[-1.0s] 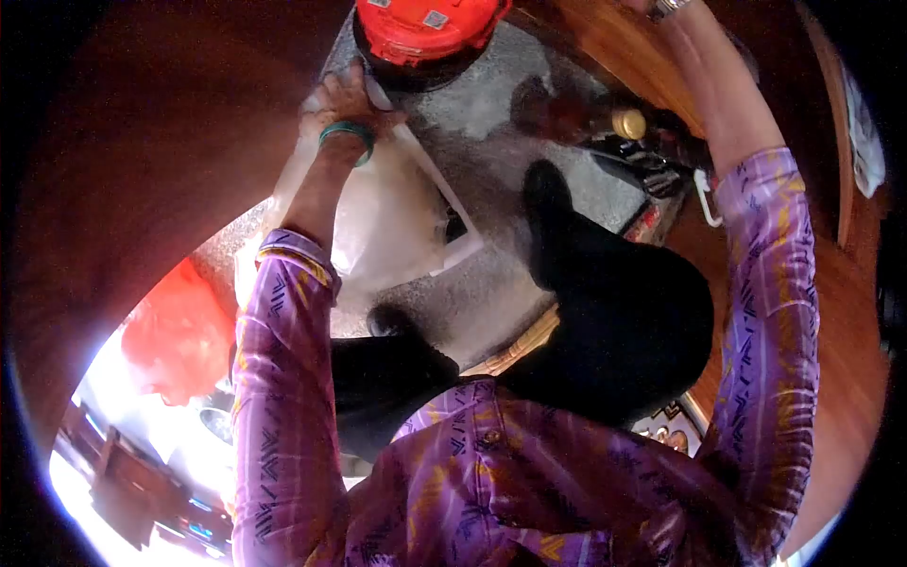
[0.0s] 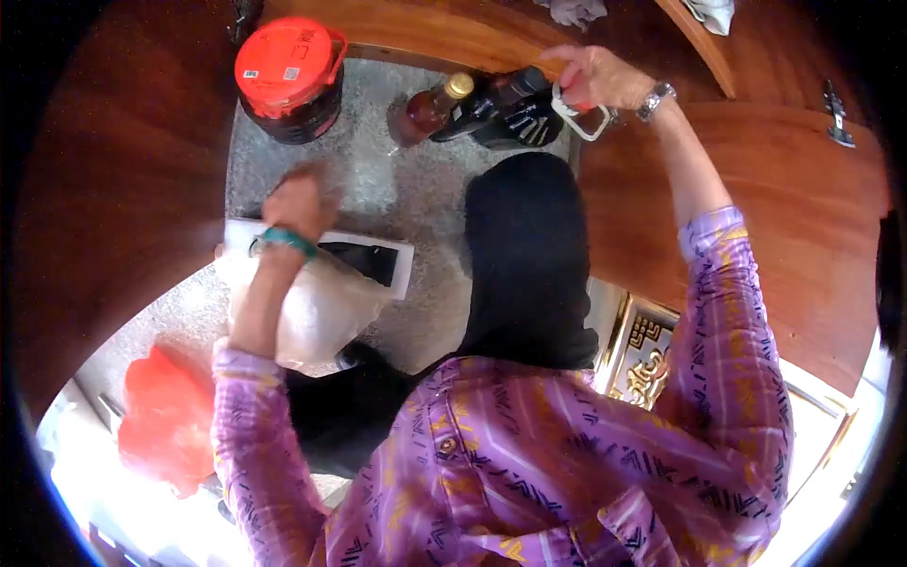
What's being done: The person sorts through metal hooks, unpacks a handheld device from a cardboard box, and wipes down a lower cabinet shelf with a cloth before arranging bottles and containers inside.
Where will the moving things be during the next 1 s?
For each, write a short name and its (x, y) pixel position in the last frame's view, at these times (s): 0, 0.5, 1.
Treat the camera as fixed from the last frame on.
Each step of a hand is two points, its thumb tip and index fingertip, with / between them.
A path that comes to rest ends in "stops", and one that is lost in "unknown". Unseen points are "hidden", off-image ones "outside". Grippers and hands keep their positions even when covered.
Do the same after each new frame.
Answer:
glass bottle with gold cap: (429, 109) (424, 118) (272, 177)
dark bottle with black cap: (496, 98) (479, 90) (381, 71)
left hand: (334, 194)/(318, 168) (439, 115)/(423, 93) (294, 154)/(281, 149)
right hand: (571, 95)/(540, 62) (480, 95)/(482, 77) (379, 73)/(384, 53)

